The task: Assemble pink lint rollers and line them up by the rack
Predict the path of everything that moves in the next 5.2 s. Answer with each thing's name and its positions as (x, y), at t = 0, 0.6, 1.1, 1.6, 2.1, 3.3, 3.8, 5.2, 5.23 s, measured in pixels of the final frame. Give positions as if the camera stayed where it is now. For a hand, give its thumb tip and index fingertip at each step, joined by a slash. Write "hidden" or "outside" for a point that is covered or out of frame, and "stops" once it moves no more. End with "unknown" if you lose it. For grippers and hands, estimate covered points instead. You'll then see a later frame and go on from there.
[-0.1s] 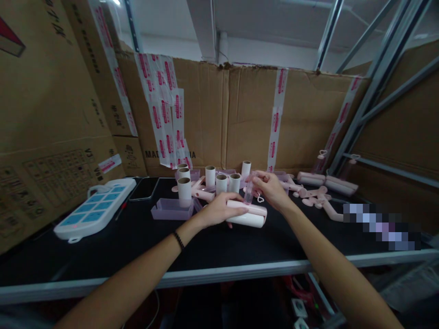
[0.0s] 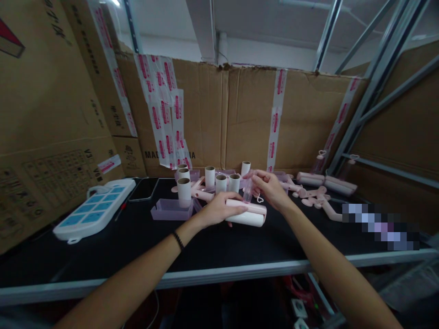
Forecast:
pink lint roller head with white roll: (246, 214) (229, 184) (232, 194) (235, 214) (222, 223) (215, 230) (213, 231) stops
translucent purple handle: (248, 191) (215, 160) (217, 169) (236, 186) (233, 185) (236, 191) stops
pink heart-loop cap: (259, 198) (260, 197) (254, 191) (253, 174) (252, 175) (244, 183) (244, 185) stops
left hand: (248, 210)/(247, 205) (228, 178)/(225, 175) (229, 182)/(227, 182) (239, 191)/(238, 199) (239, 189)/(235, 195) (241, 196)/(241, 199) (241, 195)/(235, 205) stops
right hand: (251, 177)/(245, 179) (259, 195)/(265, 197) (256, 197)/(258, 198) (252, 178)/(255, 176) (252, 175)/(251, 181) (246, 180)/(244, 184) stops

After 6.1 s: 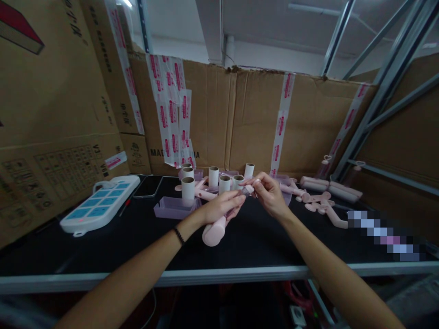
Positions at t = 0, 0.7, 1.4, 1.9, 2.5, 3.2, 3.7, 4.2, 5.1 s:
pink lint roller head with white roll: (214, 232) (215, 234) (214, 233) (216, 233) (227, 226) (230, 214) (222, 198) (222, 195) (236, 202)
translucent purple handle: (243, 193) (245, 191) (243, 195) (243, 192) (241, 191) (239, 185) (212, 164) (209, 163) (232, 177)
pink heart-loop cap: (250, 188) (253, 186) (250, 191) (250, 188) (248, 183) (244, 171) (208, 150) (205, 149) (232, 158)
translucent purple roller cover: hidden hidden hidden hidden hidden (285, 192) (281, 197) (289, 182) (236, 217)
left hand: (247, 198)/(242, 208) (247, 198)/(242, 207) (248, 201)/(240, 209) (249, 197)/(245, 207) (246, 196)/(239, 194) (240, 195)/(235, 193) (224, 171)/(216, 173) (221, 170)/(213, 171) (241, 186)/(234, 180)
right hand: (255, 183)/(252, 188) (257, 180)/(254, 185) (254, 183)/(249, 188) (253, 180)/(250, 186) (250, 177)/(249, 185) (267, 166)/(262, 167) (273, 190)/(289, 186) (290, 182)/(298, 178) (251, 197)/(243, 188)

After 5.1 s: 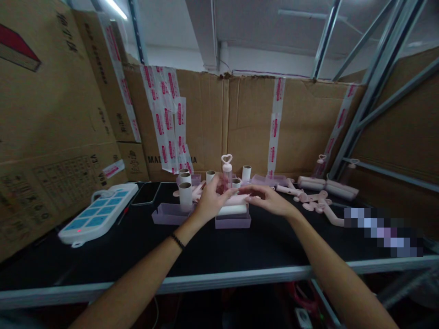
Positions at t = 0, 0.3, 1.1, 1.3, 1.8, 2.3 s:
pink lint roller head with white roll: (233, 206) (235, 208) (234, 214) (233, 215) (238, 212) (243, 216)
translucent purple handle: (227, 181) (235, 183) (235, 193) (235, 192) (240, 194) (245, 196)
pink heart-loop cap: (227, 163) (237, 166) (238, 178) (237, 177) (242, 177) (247, 181)
translucent purple roller cover: (233, 220) (233, 220) (233, 220) (233, 222) (238, 219) (243, 223)
left hand: (237, 189)/(229, 184) (242, 194)/(236, 187) (243, 204)/(240, 197) (239, 203)/(235, 194) (235, 217)/(235, 206) (240, 219)/(242, 211)
right hand: (247, 200)/(239, 192) (245, 204)/(241, 201) (241, 215)/(242, 211) (237, 230)/(230, 206) (242, 198)/(238, 189) (247, 183)/(249, 183)

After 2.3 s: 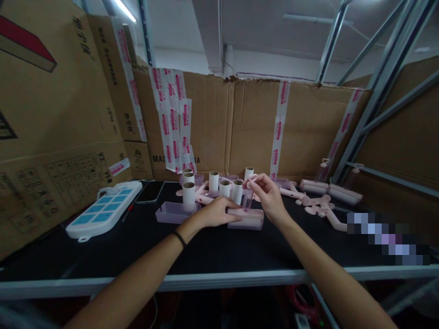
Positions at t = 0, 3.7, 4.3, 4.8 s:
pink lint roller head with white roll: (245, 217) (364, 202) stops
translucent purple handle: (248, 197) (374, 187) stops
pink heart-loop cap: (251, 182) (382, 174) stops
translucent purple roller cover: (245, 224) (362, 207) stops
left hand: (242, 220)/(244, 212) (226, 196)/(226, 194) (223, 192)/(220, 191) (241, 200)/(237, 186)
right hand: (250, 184)/(252, 185) (297, 193)/(293, 189) (237, 192)/(236, 182) (241, 190)/(238, 184)

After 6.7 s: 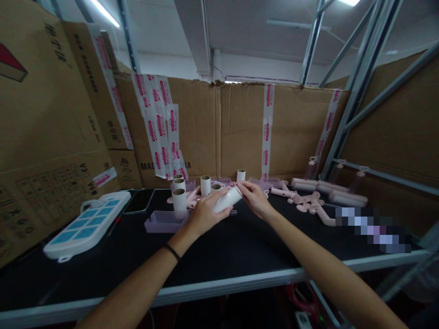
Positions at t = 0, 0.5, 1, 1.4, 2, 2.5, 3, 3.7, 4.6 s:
white adhesive roll: (228, 200) (226, 199) (218, 192) (215, 188) (213, 188) (213, 190) (210, 188) (209, 188) (201, 186)
pink round end plug: (239, 191) (236, 191) (222, 175) (212, 171) (207, 173) (209, 175) (203, 174) (202, 173) (190, 177)
pink round end plug: hidden hidden hidden hidden hidden hidden hidden (242, 205) (225, 196)
left hand: (230, 207)/(231, 189) (229, 205)/(228, 185) (219, 189)/(213, 173) (219, 188)/(206, 172) (218, 188)/(203, 174) (220, 190)/(204, 175) (214, 187)/(200, 175) (213, 185)/(199, 174) (210, 186)/(190, 178)
right hand: (237, 186)/(232, 188) (236, 185)/(228, 187) (250, 194)/(254, 196) (247, 199)/(255, 198) (247, 202)/(253, 201) (249, 205)/(253, 205) (257, 211)/(258, 210) (240, 208)/(241, 204) (224, 202)/(227, 196)

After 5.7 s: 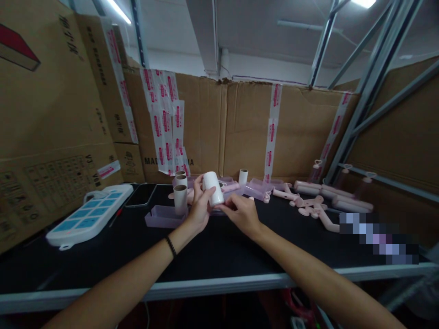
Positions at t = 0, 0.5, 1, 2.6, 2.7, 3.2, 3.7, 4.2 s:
white adhesive roll: (213, 188) (190, 182) (188, 183) (209, 192) (209, 193) (212, 193) (222, 201) (223, 202)
pink round end plug: (209, 175) (186, 167) (183, 166) (206, 176) (206, 176) (210, 177) (222, 184) (223, 184)
pink round end plug: (217, 205) (197, 200) (194, 201) (213, 209) (213, 210) (216, 211) (224, 222) (223, 222)
pink roller frame: hidden (205, 207) (201, 208) (224, 192) (223, 192) (225, 193) (233, 205) (234, 205)
left hand: (216, 188)/(206, 176) (189, 176)/(181, 167) (185, 176)/(181, 169) (207, 185)/(203, 179) (207, 186)/(203, 179) (211, 188)/(207, 180) (228, 197)/(220, 183) (230, 199)/(225, 185)
right hand: (217, 207)/(226, 209) (211, 204)/(208, 203) (199, 207)/(197, 204) (221, 197)/(220, 199) (221, 197)/(220, 199) (221, 198)/(221, 198) (237, 186)/(233, 188) (235, 186)/(228, 183)

